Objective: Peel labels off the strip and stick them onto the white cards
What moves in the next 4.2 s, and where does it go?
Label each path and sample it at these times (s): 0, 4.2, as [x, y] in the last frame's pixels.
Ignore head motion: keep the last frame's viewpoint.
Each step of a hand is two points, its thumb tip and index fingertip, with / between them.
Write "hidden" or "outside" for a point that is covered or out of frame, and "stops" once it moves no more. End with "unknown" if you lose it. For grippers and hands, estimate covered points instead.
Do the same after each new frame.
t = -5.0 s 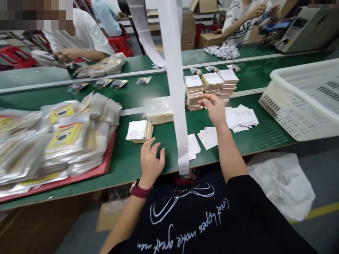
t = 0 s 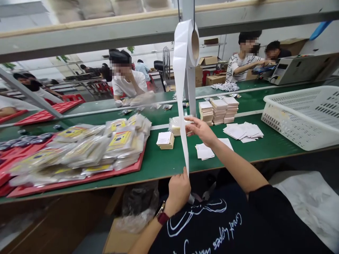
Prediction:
white label strip: [184, 138] [188, 125]
left hand: [183, 178]/[185, 169] [193, 151]/[194, 157]
right hand: [186, 124]/[184, 119] [214, 190]/[211, 191]

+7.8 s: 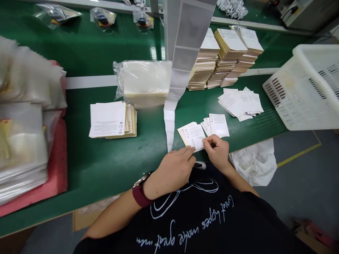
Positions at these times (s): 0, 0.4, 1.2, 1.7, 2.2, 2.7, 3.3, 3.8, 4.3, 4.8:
white label strip: [171, 106] [171, 105] [172, 106] [161, 106] [160, 104] [160, 111] [170, 120] [178, 117] [190, 114] [158, 114]
white card with yellow front: [195, 137] [195, 137] [195, 137] [198, 136] [199, 135] [218, 126] [226, 128] [235, 135] [254, 138] [232, 133]
left hand: [191, 163]/[192, 164] [191, 163]/[193, 161] [192, 161]/[194, 158] [194, 164]/[196, 160] [192, 165]/[193, 160] [193, 163]/[194, 160] [181, 158]/[183, 161] [182, 159]/[182, 163] [181, 159]/[181, 164] [187, 183]/[188, 175]
right hand: [205, 140]/[204, 145] [205, 141]/[203, 147] [207, 136]/[206, 132] [203, 139]/[207, 140] [208, 134]/[207, 136] [227, 129]/[227, 120] [228, 130]/[228, 124] [228, 149]/[232, 138] [259, 141]/[255, 135] [238, 138]/[234, 140]

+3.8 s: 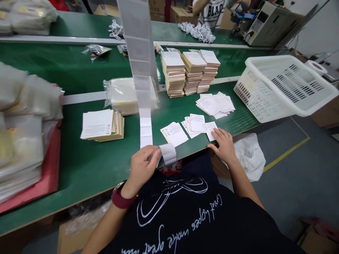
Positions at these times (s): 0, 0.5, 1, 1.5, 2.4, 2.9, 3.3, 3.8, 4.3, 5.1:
white label strip: [145, 111] [153, 109] [130, 111] [135, 112] stops
white card with yellow front: [211, 131] [225, 131] [206, 128] [204, 129] [202, 128] [203, 129] [202, 128] [193, 120] [176, 134] [167, 149]
clear plastic sleeve: hidden hidden hidden hidden hidden [125, 90] [124, 90] [145, 133] [160, 142] [163, 150]
left hand: [159, 150]/[161, 156] [159, 151]/[160, 157] [165, 171]/[167, 165] [135, 116]/[133, 104] [128, 99]/[134, 101] [139, 99]/[142, 102] [106, 88]/[113, 91] [130, 140]/[128, 143] [141, 147]/[138, 150] [142, 158]/[141, 160]
right hand: [208, 144]/[210, 134] [230, 133]/[229, 129] [212, 132]/[211, 135] [208, 134]/[208, 136] [206, 134]/[207, 133] [207, 133]/[206, 132] [207, 134]/[208, 131] [201, 123]/[201, 121] [190, 134]/[182, 129] [179, 141]/[161, 134]

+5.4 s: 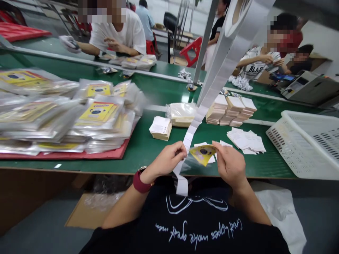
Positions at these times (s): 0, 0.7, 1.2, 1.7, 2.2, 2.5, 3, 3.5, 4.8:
white label strip: [194, 126] [194, 126] [212, 128] [210, 131] [207, 128] [204, 133] [169, 120] [182, 146] [176, 133]
white card with yellow front: [203, 154] [191, 163] [102, 120] [96, 113] stops
clear plastic sleeve: [197, 155] [190, 163] [101, 115] [96, 114] stops
left hand: [186, 154]/[184, 158] [183, 160]/[183, 164] [86, 107]/[80, 102] [194, 167]/[193, 155] [203, 162]/[199, 164] [205, 151]/[202, 148] unknown
right hand: [218, 155]/[211, 143] [193, 161]/[191, 166] [202, 159]/[200, 157] [202, 160]/[208, 146] [204, 160]/[204, 153] [205, 160]/[204, 152] [210, 200]/[207, 198] [218, 168]/[215, 168] [215, 173]/[214, 174]

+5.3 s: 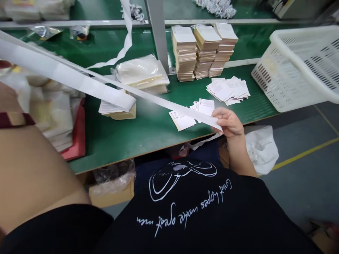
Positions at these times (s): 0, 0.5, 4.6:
white label strip: [132, 90] [147, 77] hidden
right hand: [217, 121]/[213, 116] [224, 119]/[223, 118] unknown

